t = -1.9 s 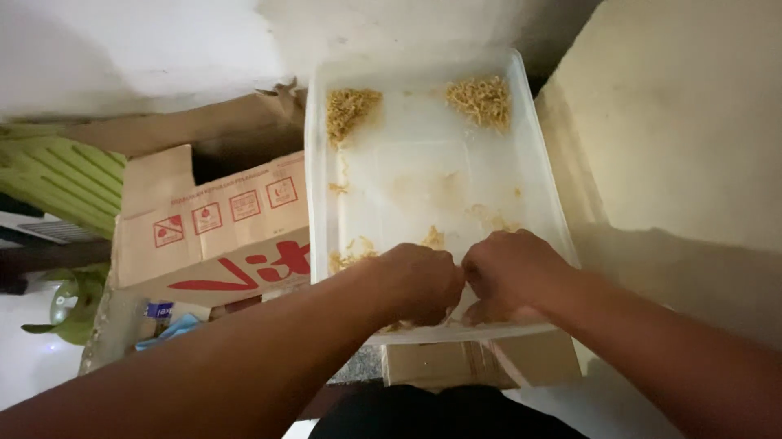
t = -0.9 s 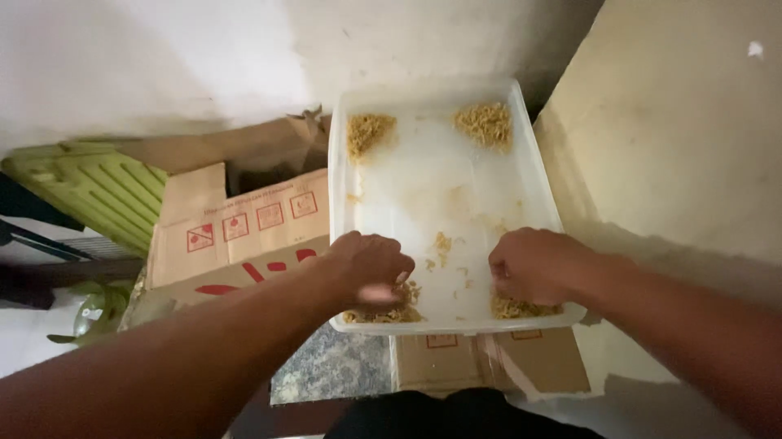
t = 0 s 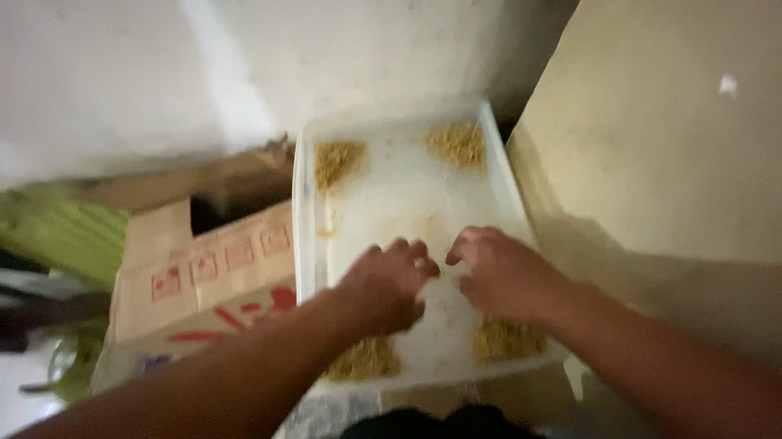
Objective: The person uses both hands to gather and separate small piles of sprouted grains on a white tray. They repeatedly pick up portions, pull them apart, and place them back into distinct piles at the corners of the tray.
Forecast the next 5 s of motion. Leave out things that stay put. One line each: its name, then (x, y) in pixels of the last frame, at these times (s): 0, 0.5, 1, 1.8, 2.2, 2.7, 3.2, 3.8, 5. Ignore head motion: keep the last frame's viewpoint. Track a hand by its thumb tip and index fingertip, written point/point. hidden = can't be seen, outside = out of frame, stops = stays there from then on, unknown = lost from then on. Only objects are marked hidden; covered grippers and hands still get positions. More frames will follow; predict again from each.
pile of sprouted grains: (363, 355) (363, 355) (357, 347) (362, 331) (370, 340) (367, 337) (362, 339) (370, 340) (373, 343)
pile of sprouted grains: (508, 337) (508, 337) (506, 329) (509, 318) (506, 326) (505, 326) (504, 325) (503, 330) (509, 333)
left hand: (417, 310)/(430, 278) (401, 294)/(389, 282) (382, 317)/(360, 316) (390, 316)/(369, 305) (406, 331)/(404, 333) (397, 338)/(387, 339) (377, 343)/(386, 302) (362, 338)/(385, 329) (357, 328)/(361, 324)
right hand: (462, 283)/(458, 264) (499, 296)/(513, 289) (478, 310)/(482, 305) (448, 289)/(464, 282) (445, 325)/(449, 311) (485, 335)/(478, 332) (505, 334)/(493, 308) (512, 339)/(488, 323) (492, 331)/(491, 311)

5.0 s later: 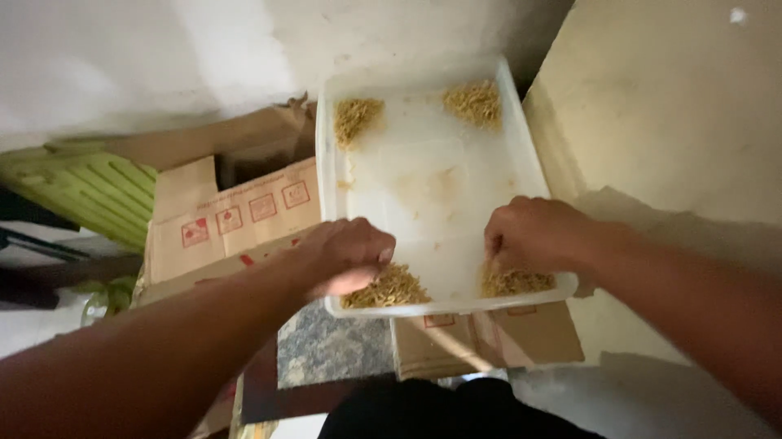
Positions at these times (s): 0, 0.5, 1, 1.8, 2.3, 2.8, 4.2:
pile of sprouted grains: (382, 288) (380, 289) (376, 296) (369, 290) (368, 287) (341, 265) (341, 265)
pile of sprouted grains: (516, 278) (506, 273) (506, 273) (506, 273) (506, 276) (498, 265) (498, 265)
left hand: (368, 270)/(372, 267) (372, 250)/(370, 256) (354, 273)/(368, 271) (390, 213)/(392, 216) (383, 284)/(393, 277) (391, 271)/(405, 251) (321, 217)/(306, 219)
right hand: (499, 275)/(498, 258) (482, 235)/(486, 233) (436, 137)/(433, 131) (472, 203)/(473, 201) (484, 275)/(477, 272) (456, 215)/(463, 215) (523, 187)/(530, 199)

